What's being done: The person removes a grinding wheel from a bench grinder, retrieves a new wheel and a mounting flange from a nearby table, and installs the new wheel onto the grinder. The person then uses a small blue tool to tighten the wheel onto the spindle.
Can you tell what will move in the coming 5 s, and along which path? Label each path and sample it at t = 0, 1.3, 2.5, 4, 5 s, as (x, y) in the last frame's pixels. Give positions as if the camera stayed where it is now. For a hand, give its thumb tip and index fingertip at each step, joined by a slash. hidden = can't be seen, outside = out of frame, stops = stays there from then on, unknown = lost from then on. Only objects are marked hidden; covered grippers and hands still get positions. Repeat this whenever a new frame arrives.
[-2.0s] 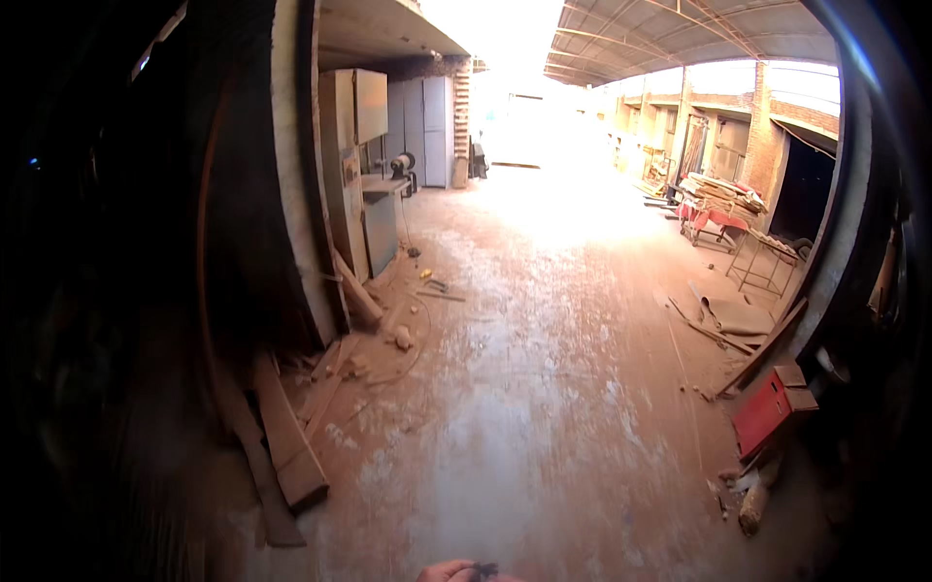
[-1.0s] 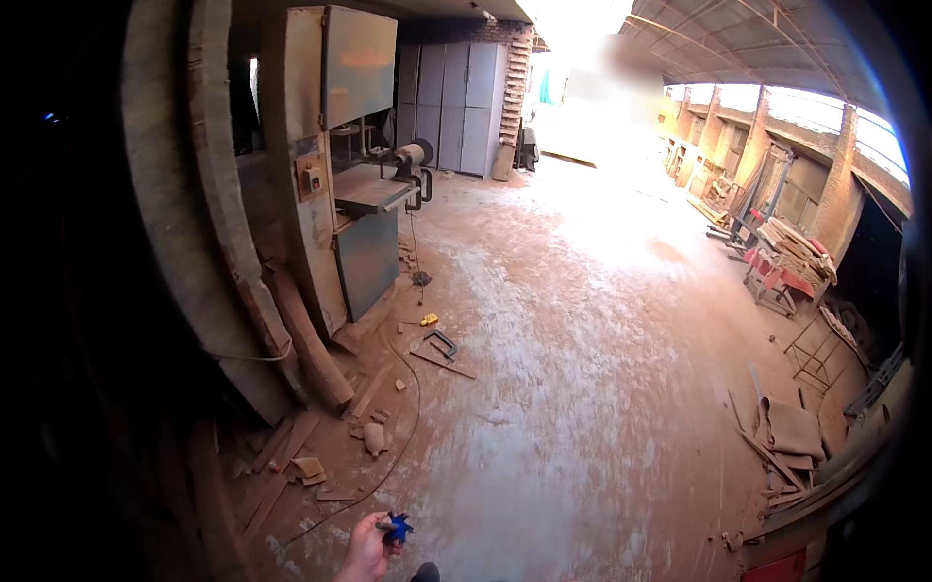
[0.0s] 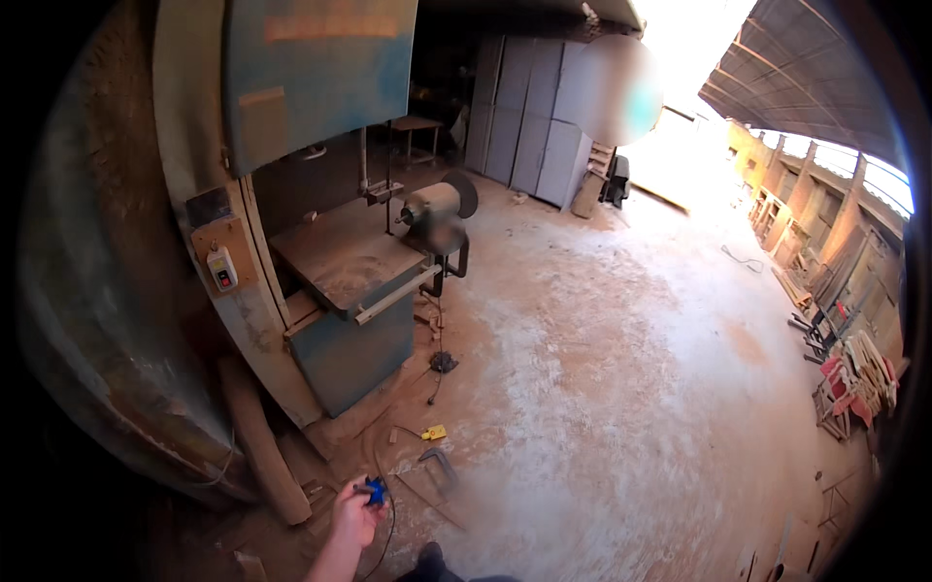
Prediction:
small blue cutter bit: (374, 492) (370, 302) (402, 221) (402, 221) hidden
left hand: (367, 495)/(364, 476) (355, 312)/(349, 310) (398, 249)/(391, 241) (393, 255)/(390, 249) (388, 264)/(383, 255)
right hand: outside (590, 342)/(588, 352) (462, 198)/(456, 202) (469, 211)/(464, 205) (458, 209)/(462, 217)

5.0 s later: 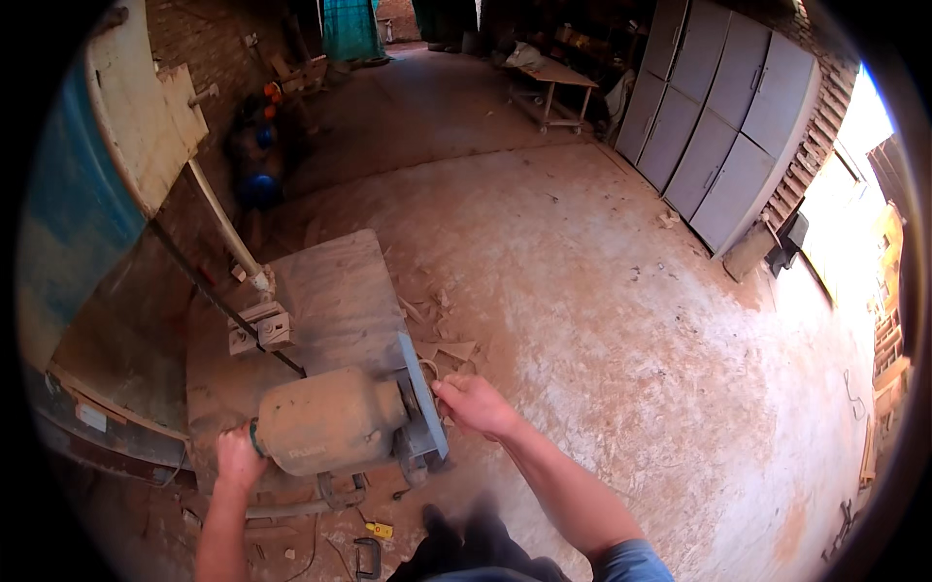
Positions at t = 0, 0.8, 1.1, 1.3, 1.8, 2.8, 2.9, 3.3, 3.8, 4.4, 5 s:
left hand: (264, 447)/(259, 430) (270, 449)/(262, 433) (271, 447)/(265, 435) (273, 446)/(266, 432) (268, 448)/(260, 431) (266, 446)/(261, 431) (266, 445)/(262, 430) (268, 445)/(265, 430) (248, 450)/(240, 425) (451, 449)/(415, 423) (445, 451)/(417, 426)
right hand: (437, 382)/(440, 400) (441, 385)/(434, 392) (438, 383)/(432, 394) (446, 384)/(442, 396) (439, 385)/(434, 394) (445, 379)/(438, 386) (444, 384)/(441, 393) (473, 382)/(467, 379) (453, 383)/(447, 384) (424, 399)/(418, 405) (432, 395)/(421, 397)

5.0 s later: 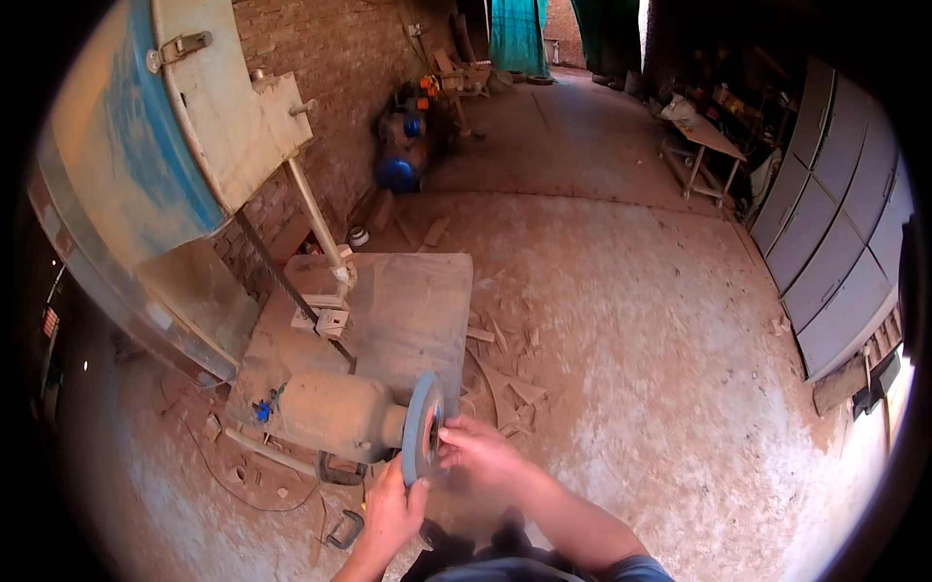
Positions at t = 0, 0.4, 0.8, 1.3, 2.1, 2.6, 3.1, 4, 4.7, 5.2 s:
grey grinding wheel with orange and blue label: (424, 428) (422, 430) (422, 428) (467, 437) (496, 493) (437, 527) (510, 461) (604, 187) (576, 135) (554, 105)
small round metal flange: (438, 434) (463, 446) (466, 446) (495, 458) (593, 475) (511, 424) (426, 362) (426, 362) hidden hidden
left hand: (424, 483)/(412, 453) (423, 481)/(410, 452) (423, 472)/(411, 454) (455, 478)/(450, 463) (484, 522)/(480, 508) (431, 565)/(424, 554) (499, 495)/(490, 492) (599, 208)/(593, 206) (563, 144)/(565, 142) (547, 113)/(547, 113)
right hand: (442, 432)/(437, 429) (478, 439)/(454, 433) (457, 436)/(449, 430) (496, 441)/(484, 444) (602, 456)/(589, 460) (427, 364)/(433, 351) (476, 364)/(473, 341) (722, 357)/(718, 366) (691, 230)/(690, 236) (660, 203)/(659, 210)

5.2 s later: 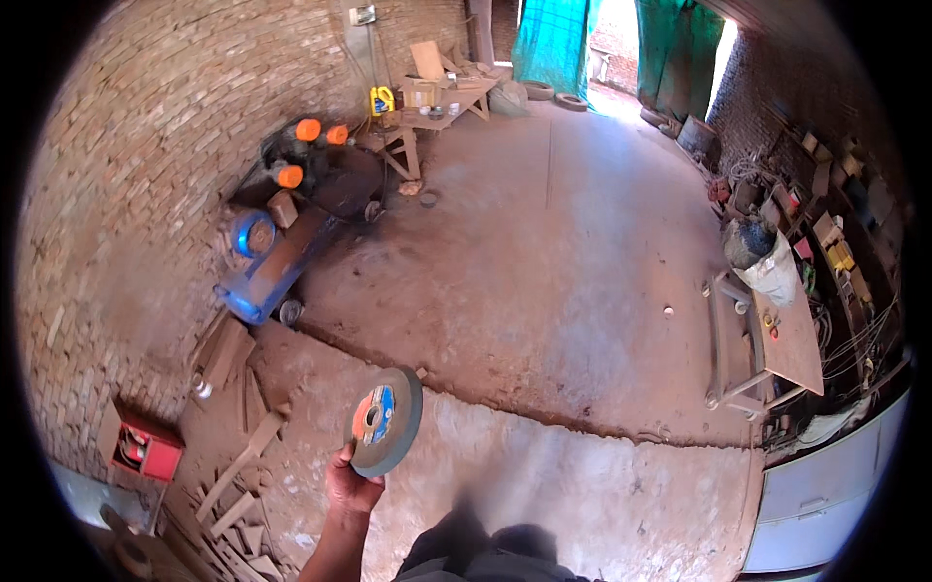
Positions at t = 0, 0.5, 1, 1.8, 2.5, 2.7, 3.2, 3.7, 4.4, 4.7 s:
grey grinding wheel with orange and blue label: (383, 420) (454, 242) (481, 166) (494, 109) (456, 102) (450, 100) (443, 101) (433, 103) (445, 107) (442, 108)
left hand: (349, 450)/(362, 433) (441, 259)/(453, 248) (470, 169)/(472, 171) (490, 116)/(486, 117) (456, 109)/(452, 112) (451, 107)/(446, 110) (446, 110)/(441, 113) (439, 111)/(434, 116) (456, 113)/(452, 119) (454, 114)/(450, 120)
right hand: (597, 578)/(593, 577) (617, 434)/(613, 436) (616, 208)/(614, 211) (591, 156)/(590, 162) (546, 135)/(546, 140) (532, 123)/(532, 126) (501, 104)/(503, 109) (467, 105)/(468, 106) (440, 117)/(432, 115) (440, 118)/(433, 117)

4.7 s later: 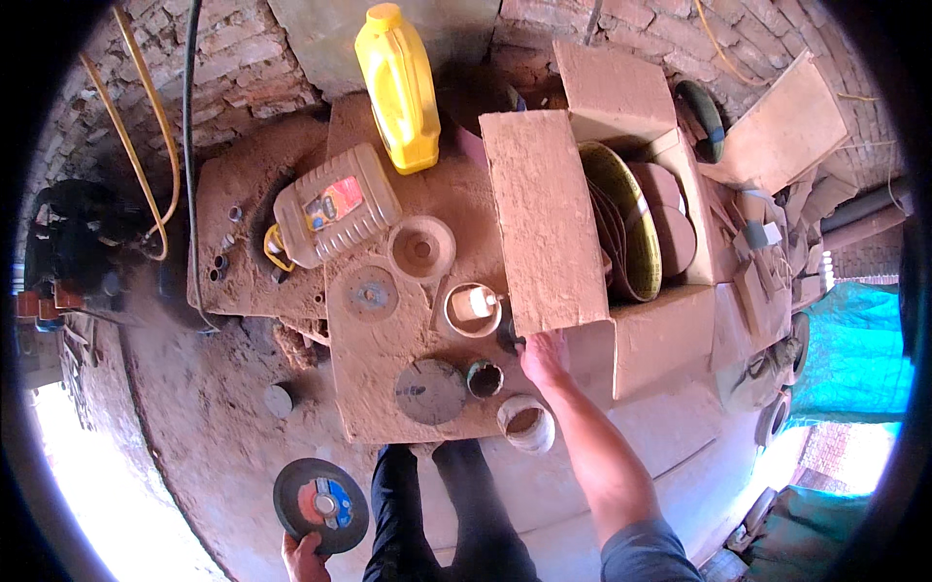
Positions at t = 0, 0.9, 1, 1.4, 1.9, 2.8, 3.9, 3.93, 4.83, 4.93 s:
grey grinding wheel with orange and blue label: (322, 505) (317, 364) (328, 346) (357, 329) stops
small black grinding disc: (511, 336) (535, 355) (543, 355) (569, 391) (531, 404) outside outside outside outside outside
left hand: (316, 539)/(306, 519) (298, 400)/(295, 384) (306, 383)/(305, 365) (332, 360)/(334, 342) (352, 363)/(354, 375) outside/(310, 580) outside outside outside outside
right hand: (519, 346)/(522, 314) (528, 373)/(540, 343) (532, 376)/(547, 348) (581, 403)/(561, 383) (552, 423)/(534, 403) outside outside outside outside outside

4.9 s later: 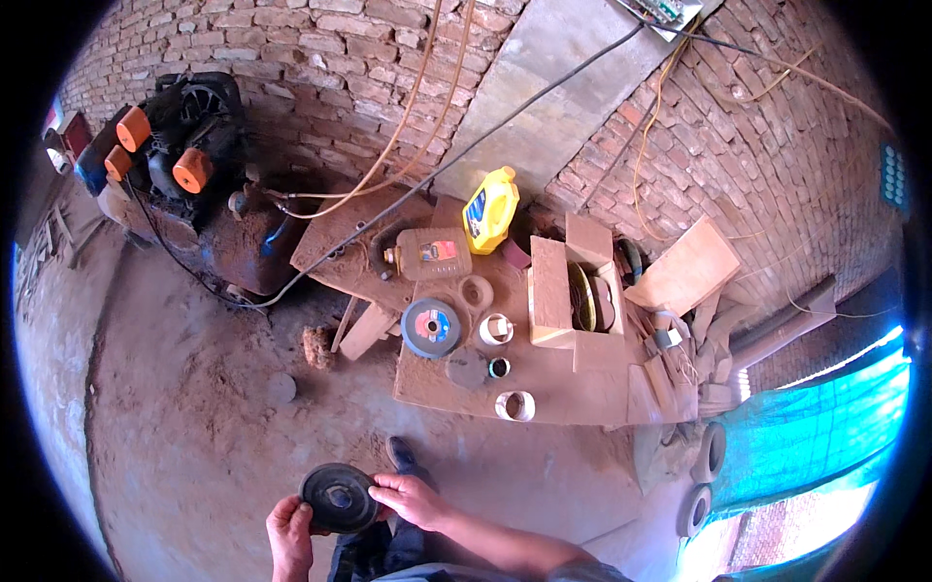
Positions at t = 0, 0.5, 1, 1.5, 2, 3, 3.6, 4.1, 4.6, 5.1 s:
small black grinding disc: (339, 498) (392, 443) (446, 341) (431, 341) (438, 342) hidden hidden hidden hidden hidden
metal cup grinding wheel: (475, 292) (475, 292) (475, 292) (475, 292) (479, 294) (339, 410) outside hidden hidden hidden
left hand: (304, 504)/(312, 501) (367, 438)/(374, 436) (373, 434)/(366, 432) (354, 505)/(345, 507) (345, 534)/(337, 536) (325, 527)/(311, 514) unknown
right hand: (372, 489)/(357, 486) (427, 423)/(407, 421) (444, 346)/(452, 325) (430, 342)/(436, 329) (474, 312)/(475, 312) (384, 402)/(367, 398) (162, 581)/outside unknown

